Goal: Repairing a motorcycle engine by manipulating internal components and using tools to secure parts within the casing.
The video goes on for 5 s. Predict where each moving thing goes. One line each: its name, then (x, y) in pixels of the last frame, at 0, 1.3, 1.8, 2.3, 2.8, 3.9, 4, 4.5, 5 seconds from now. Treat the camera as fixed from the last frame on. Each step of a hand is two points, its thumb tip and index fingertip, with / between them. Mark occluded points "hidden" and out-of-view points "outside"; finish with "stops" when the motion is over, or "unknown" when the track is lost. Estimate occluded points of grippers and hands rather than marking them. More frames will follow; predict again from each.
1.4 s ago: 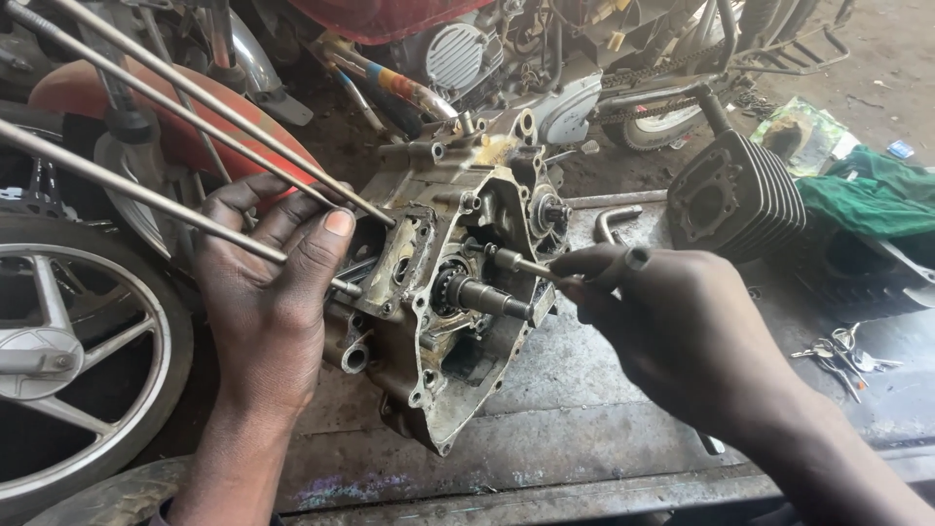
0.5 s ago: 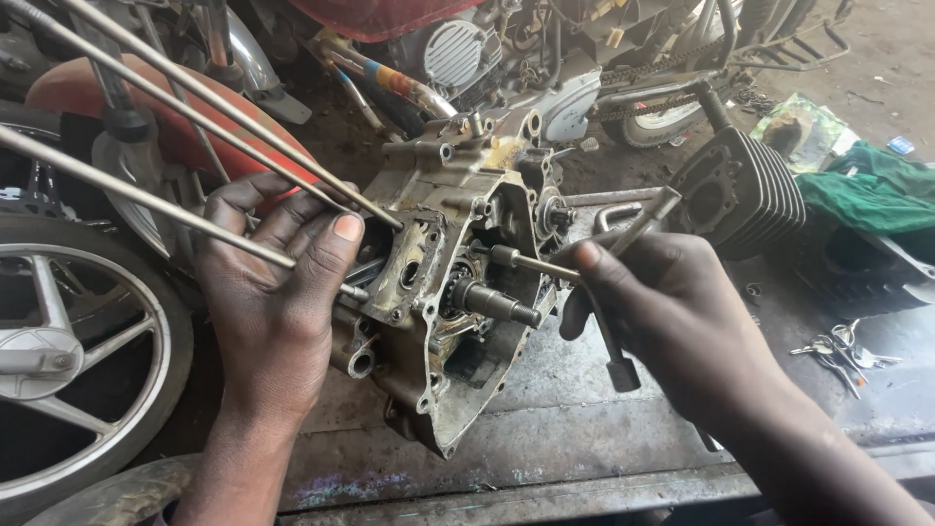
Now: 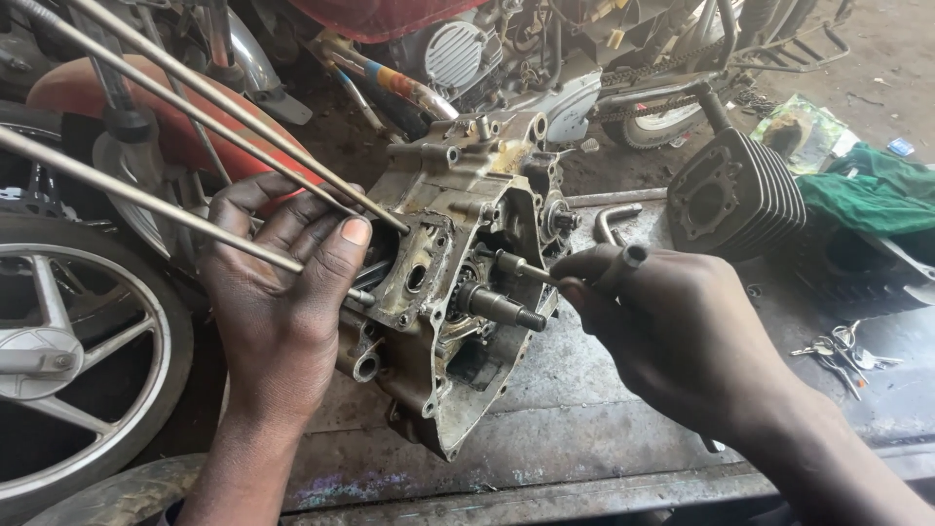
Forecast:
left hand: (353, 228)/(301, 191) (345, 225)/(291, 190) (337, 218)/(287, 186) stops
right hand: (566, 291)/(557, 278) (567, 299)/(557, 286) (619, 276)/(541, 272) (580, 247)/(566, 335) (573, 285)/(552, 268) (582, 261)/(557, 265) (572, 281)/(550, 264) (593, 289)/(551, 268) (565, 268)/(549, 294)

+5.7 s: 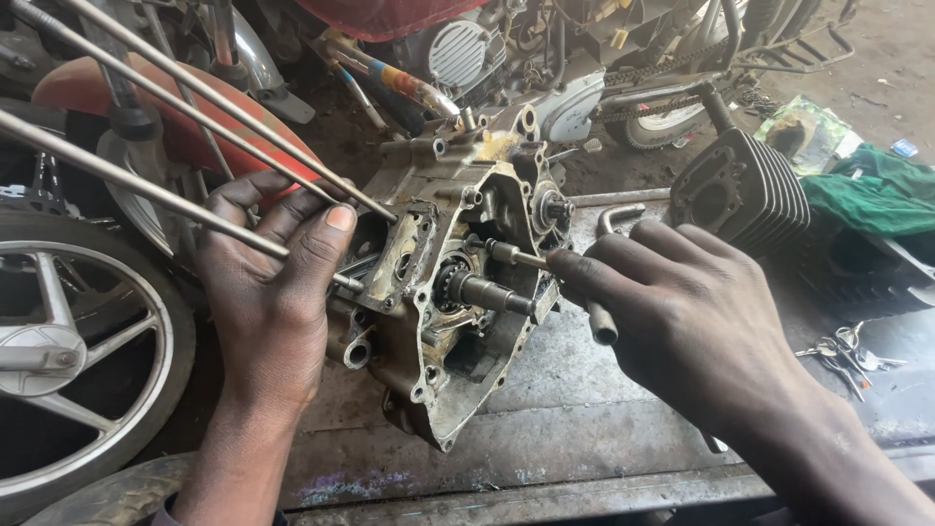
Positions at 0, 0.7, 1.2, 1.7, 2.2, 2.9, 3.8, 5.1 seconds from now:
right hand: (591, 307)/(552, 274) (582, 250)/(580, 326) (567, 284)/(552, 274) (578, 253)/(586, 300) (567, 287)/(557, 273) (574, 244)/(555, 335) (588, 289)/(547, 265) (560, 259)/(548, 304)

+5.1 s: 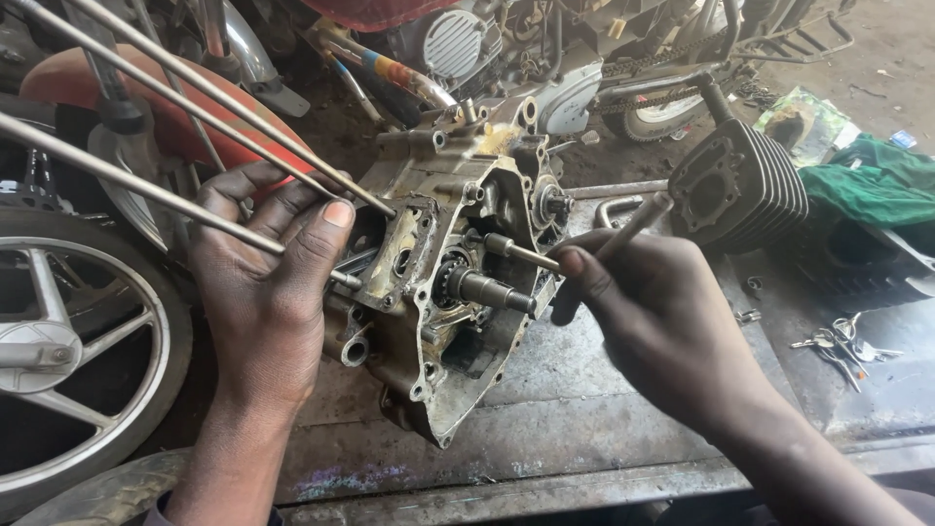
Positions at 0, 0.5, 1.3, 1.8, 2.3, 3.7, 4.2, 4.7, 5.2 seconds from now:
Y-shaped socket wrench: (587, 275) (611, 264) (588, 275) (592, 279) (583, 277) (584, 281) (591, 276) (592, 280) (578, 274)
right hand: (561, 257)/(548, 302) (591, 235)/(582, 289) (577, 244)/(561, 328) (574, 269)/(576, 310) (564, 279)/(550, 274) (560, 290)/(548, 270) (569, 253)/(568, 329) (568, 276)/(562, 272) (558, 275)/(545, 274)

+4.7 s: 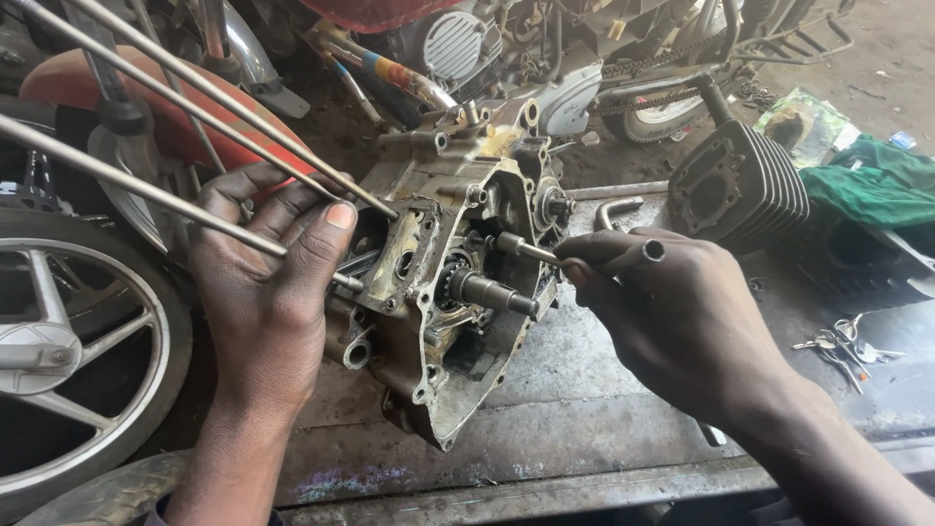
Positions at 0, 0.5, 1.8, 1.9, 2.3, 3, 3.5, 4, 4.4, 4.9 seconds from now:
right hand: (570, 270)/(563, 266) (560, 269)/(546, 267) (550, 285)/(549, 271) (555, 280)/(550, 265) (574, 267)/(552, 257) (560, 257)/(558, 261) (569, 259)/(556, 261) (556, 253)/(550, 334) (559, 279)/(554, 262) (545, 279)/(542, 267)

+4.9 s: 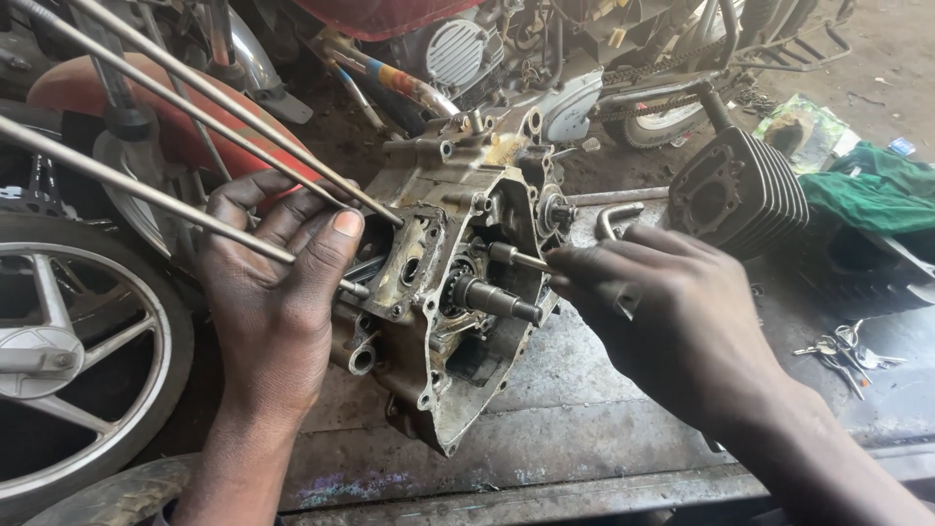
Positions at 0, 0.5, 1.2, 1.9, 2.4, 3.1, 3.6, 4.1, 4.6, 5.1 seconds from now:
right hand: (552, 286)/(548, 273) (563, 269)/(557, 297) (575, 242)/(568, 328) (580, 236)/(575, 330) (563, 263)/(573, 319) (573, 248)/(580, 309) (582, 239)/(580, 313) (554, 283)/(551, 280) (572, 246)/(565, 299) (586, 239)/(583, 313)

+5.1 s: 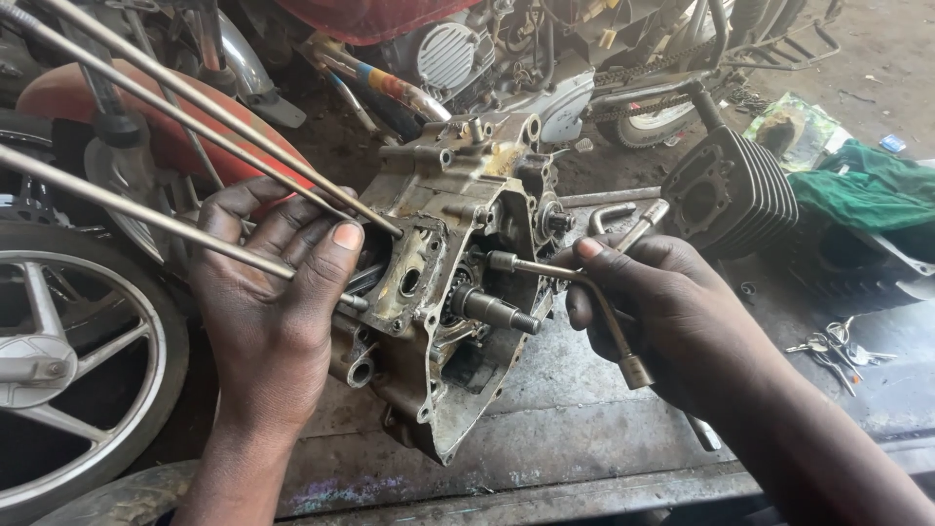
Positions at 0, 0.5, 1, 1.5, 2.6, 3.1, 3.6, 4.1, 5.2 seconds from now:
engine crankcase with long studs: (453, 288) (458, 289) (459, 289) (452, 287) (447, 286) (446, 287) (447, 284) (441, 282) (432, 280)
Y-shaped socket wrench: (587, 276) (596, 279) (598, 279) (594, 281) (632, 255) (609, 329) (596, 339) stops
left hand: (347, 233)/(290, 199) (352, 237)/(293, 199) (355, 237)/(295, 197) (347, 234)/(292, 198) (338, 231)/(285, 194) (338, 226)/(257, 173) (334, 226)/(263, 177) (327, 221)/(264, 180) (317, 219)/(263, 185)
right hand: (580, 242)/(578, 316) (581, 239)/(583, 320) (584, 237)/(586, 321) (559, 270)/(551, 288) (604, 253)/(593, 247) (569, 344)/(585, 339) (572, 317)/(576, 318) (580, 324)/(580, 329) (582, 258)/(569, 253)

